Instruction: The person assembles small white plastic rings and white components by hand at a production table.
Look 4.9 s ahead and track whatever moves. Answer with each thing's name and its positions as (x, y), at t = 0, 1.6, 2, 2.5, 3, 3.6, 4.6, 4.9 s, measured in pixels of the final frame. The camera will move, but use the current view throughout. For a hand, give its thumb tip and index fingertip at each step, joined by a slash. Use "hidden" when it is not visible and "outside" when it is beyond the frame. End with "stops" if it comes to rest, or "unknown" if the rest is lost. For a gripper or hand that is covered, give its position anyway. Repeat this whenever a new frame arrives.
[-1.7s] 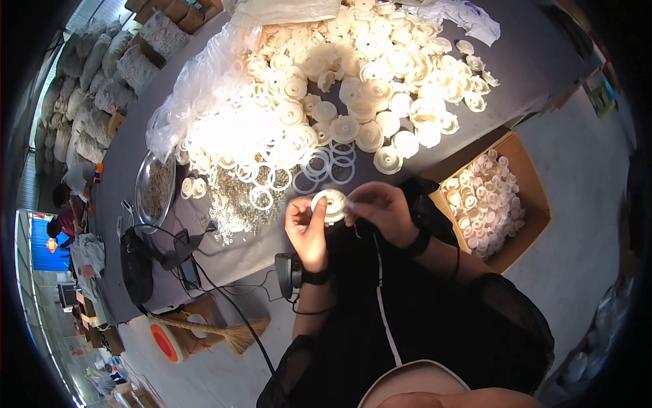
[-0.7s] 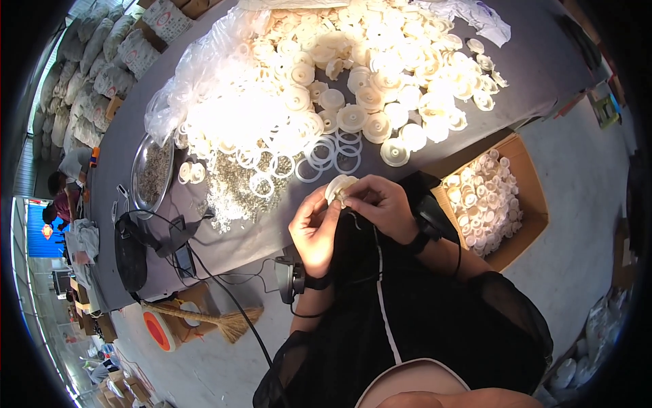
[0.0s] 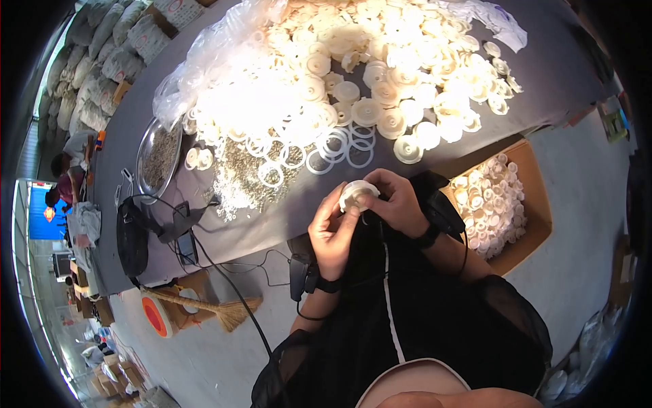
white plastic round valve disc: (358, 196) (341, 208) (334, 234) (336, 229) (340, 232) (435, 111) hidden hidden
left hand: (354, 209)/(347, 188) (243, 213)/(242, 213) (322, 224)/(323, 219) (324, 232)/(327, 221) (340, 247)/(332, 224) (326, 210)/(324, 201) (234, 212)/(228, 206) (241, 212)/(233, 205)
right hand: (359, 199)/(359, 185) (346, 207)/(343, 197) (343, 230)/(339, 223) (344, 229)/(343, 219) (349, 229)/(348, 222) (429, 116)/(433, 111) (350, 194)/(344, 190) (351, 194)/(345, 192)

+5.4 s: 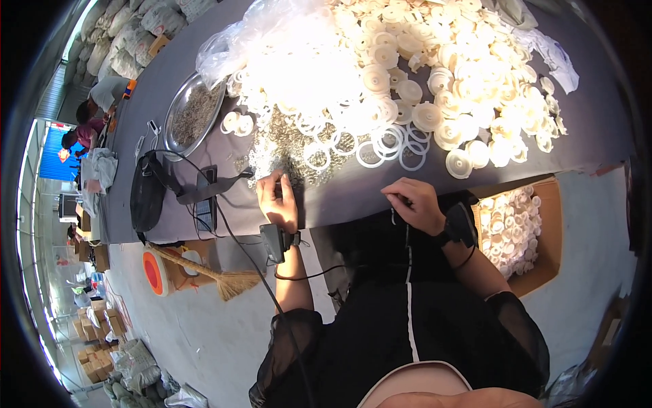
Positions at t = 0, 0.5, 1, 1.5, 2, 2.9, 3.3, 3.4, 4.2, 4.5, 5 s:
small metal spring: hidden (347, 175) (356, 176) (352, 178) (366, 172) (359, 164) (367, 157) (356, 159) (365, 155) (364, 162) (361, 166)
left hand: (283, 178)/(278, 172) (343, 182)/(338, 170) (353, 183)/(353, 168) (335, 169)/(347, 168) (356, 176)/(355, 175) (347, 163)/(344, 149) (341, 165)/(344, 154) (344, 164)/(343, 148) (322, 140)/(307, 122) (252, 116)/(250, 107) (258, 106)/(255, 101)
right hand: (391, 196)/(387, 191) (366, 186)/(358, 166) (364, 180)/(359, 171) (367, 186)/(363, 179) (376, 173)/(371, 169) (368, 166)/(365, 160) (370, 162)/(368, 157) (366, 163)/(364, 158) (371, 160)/(367, 153) (372, 167)/(369, 161) (369, 171)/(367, 164)

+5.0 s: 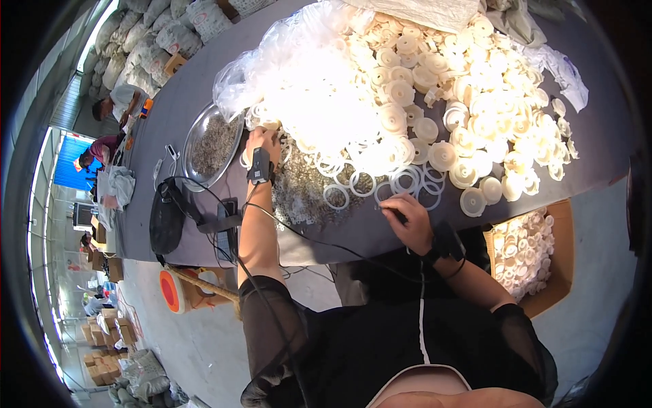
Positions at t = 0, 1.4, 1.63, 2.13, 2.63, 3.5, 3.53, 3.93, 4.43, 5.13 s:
small metal spring: (380, 206) (390, 196) (383, 201) (377, 204) (387, 203) (393, 211) (393, 210) (391, 217) (391, 224) hidden
small white plastic pin: hidden hidden hidden hidden (388, 208) (399, 209) (400, 207) (397, 218) (393, 227) (444, 191)
left hand: (278, 138)/(275, 133) (259, 143)/(259, 141) (275, 143)/(274, 135) (274, 145)/(272, 142) (381, 213)/(381, 207) (390, 220)/(391, 210) (388, 220)/(389, 209) (384, 220)/(389, 208) (385, 223)/(393, 212) (398, 95)/(386, 74)
right hand: (387, 210)/(385, 204) (395, 203)/(392, 198) (390, 206)/(386, 201) (384, 209)/(381, 205) (391, 208)/(383, 198) (407, 212)/(400, 205) (408, 210)/(401, 204) (406, 224)/(400, 220) (398, 232)/(396, 228) (448, 195)/(446, 188)

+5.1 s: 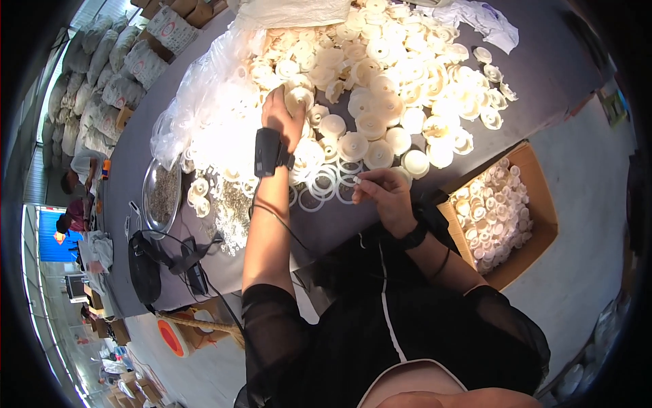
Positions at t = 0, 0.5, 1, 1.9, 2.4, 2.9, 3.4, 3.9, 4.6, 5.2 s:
white plastic round valve disc: (297, 99) (289, 114) (332, 181) (329, 218) (338, 223) (334, 220) (341, 213) (332, 239) stops
small white plastic pin: (358, 181) (352, 170) (340, 190) hidden hidden hidden hidden hidden hidden hidden
left hand: (299, 102)/(283, 87) (291, 112)/(287, 103) (323, 194)/(313, 197) (324, 231)/(314, 235) (330, 239)/(322, 237) (215, 249)/(213, 244) (224, 241)/(221, 240) (315, 247)/(315, 239) (314, 251)/(320, 242) (327, 257)/(328, 249)
right hand: (363, 184)/(360, 177) (360, 174)/(356, 167) (348, 196)/(343, 187) (342, 218)/(344, 189) (340, 225)/(336, 211) (335, 219)/(326, 214) (343, 214)/(336, 207) (333, 242)/(332, 226) (337, 243)/(332, 224) (346, 231)/(345, 222)

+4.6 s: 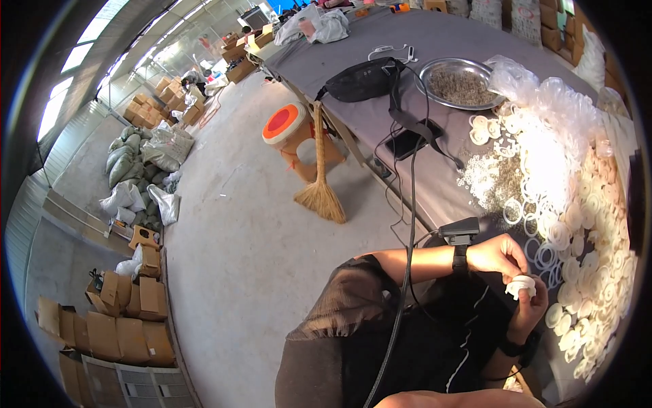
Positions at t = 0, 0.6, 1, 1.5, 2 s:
left hand: (520, 276)/(524, 277) (518, 289)/(518, 285) (522, 289)/(525, 284) (523, 295)/(525, 281) (524, 288)/(530, 277)

